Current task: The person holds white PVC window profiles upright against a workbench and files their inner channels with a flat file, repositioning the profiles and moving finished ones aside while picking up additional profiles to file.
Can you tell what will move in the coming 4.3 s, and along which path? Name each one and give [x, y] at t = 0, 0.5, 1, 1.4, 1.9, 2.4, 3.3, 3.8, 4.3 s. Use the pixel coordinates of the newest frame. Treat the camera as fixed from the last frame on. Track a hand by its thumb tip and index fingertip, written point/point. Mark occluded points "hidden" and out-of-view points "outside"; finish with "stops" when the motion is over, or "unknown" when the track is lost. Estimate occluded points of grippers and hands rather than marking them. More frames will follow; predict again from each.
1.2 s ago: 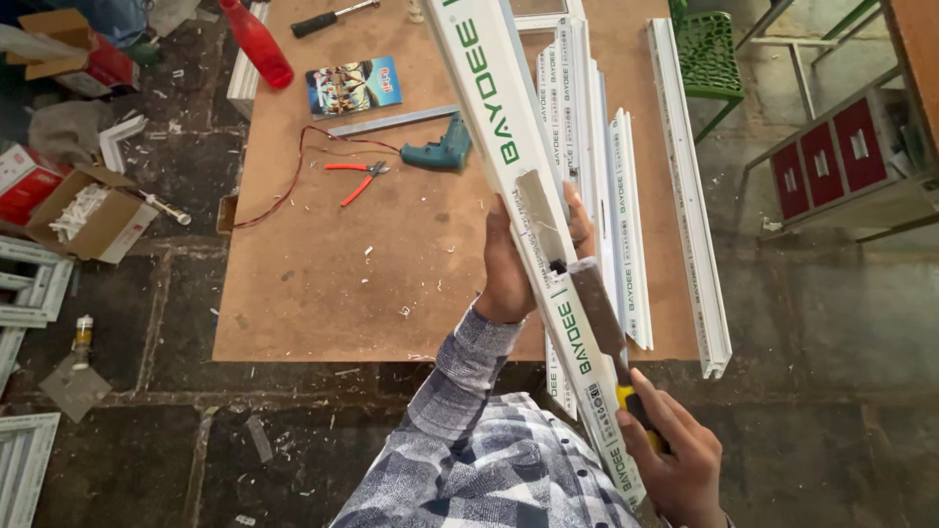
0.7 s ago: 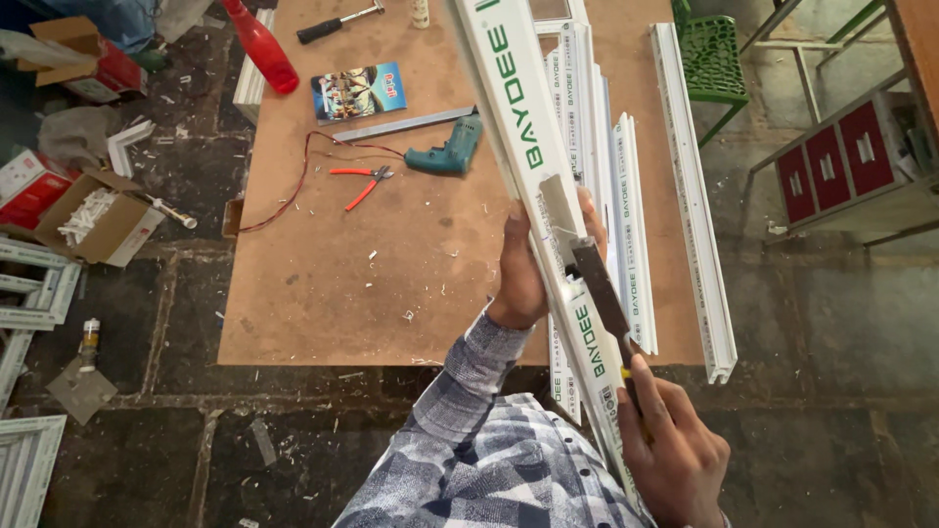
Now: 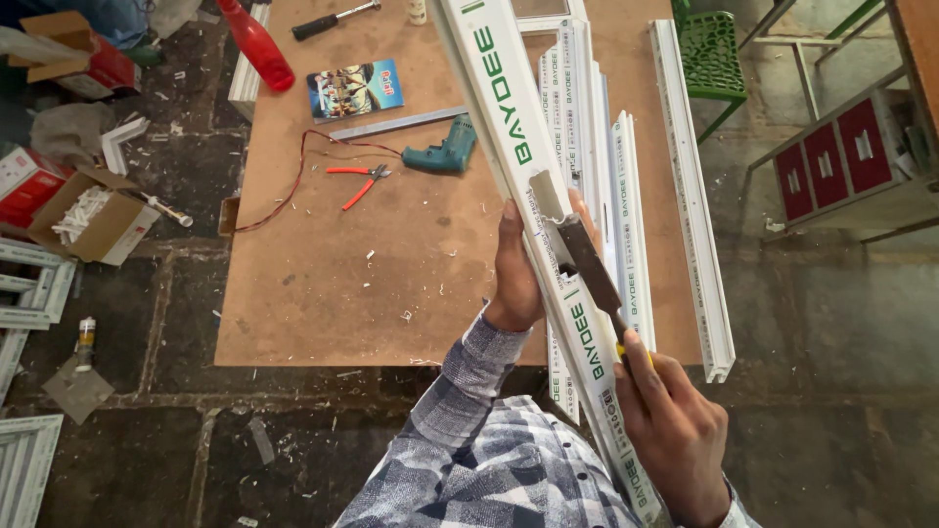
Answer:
white PVC window profile with slot: [534, 161] [567, 182] [589, 201] [558, 183] [567, 195] [565, 201] [500, 185] [505, 184] [519, 196]
flat file with yellow-black handle: [613, 311] [622, 291] [639, 360] [627, 345] [624, 323] [621, 310] [604, 388] [632, 373] [661, 346]
left hand: [500, 200]/[579, 217] [536, 218]/[614, 226] [551, 236]/[624, 234] [518, 223]/[595, 235] [532, 231]/[612, 237] [532, 243]/[599, 247] [482, 213]/[581, 197] [481, 211]/[581, 204] [489, 220]/[591, 222]
right hand: [619, 369]/[629, 331] [632, 353]/[645, 314] [635, 410]/[656, 381] [632, 401]/[647, 369] [627, 382]/[642, 346] [626, 367]/[636, 330] [625, 452]/[641, 415] [661, 438]/[676, 396] [730, 406]/[719, 356]

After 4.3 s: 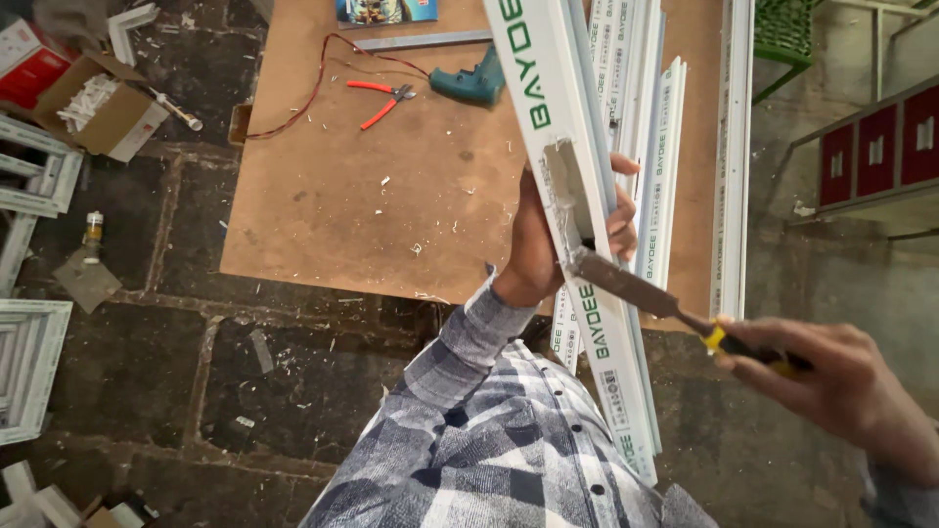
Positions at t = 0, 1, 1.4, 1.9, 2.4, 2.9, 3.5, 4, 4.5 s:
white PVC window profile with slot: [558, 129] [550, 125] [539, 126] [547, 129] [574, 159] [549, 123] [544, 127] [571, 159] [561, 152]
flat file with yellow-black handle: [672, 309] [618, 338] [608, 343] [592, 331] [581, 288] [606, 339] [585, 329] [595, 316] [587, 317]
left hand: [521, 152]/[630, 169] [503, 150]/[616, 156] [494, 155]/[604, 157] [505, 159]/[608, 169] [535, 174]/[626, 189] [511, 152]/[612, 160] [511, 157]/[607, 166] [537, 177]/[631, 192] [525, 175]/[619, 185]
right hand: [731, 376]/[730, 326] [643, 399]/[652, 358] [630, 404]/[643, 366] [608, 392]/[621, 360] [593, 361]/[596, 329] [627, 400]/[635, 366] [601, 387]/[606, 353] [610, 376]/[615, 340] [598, 377]/[610, 344]

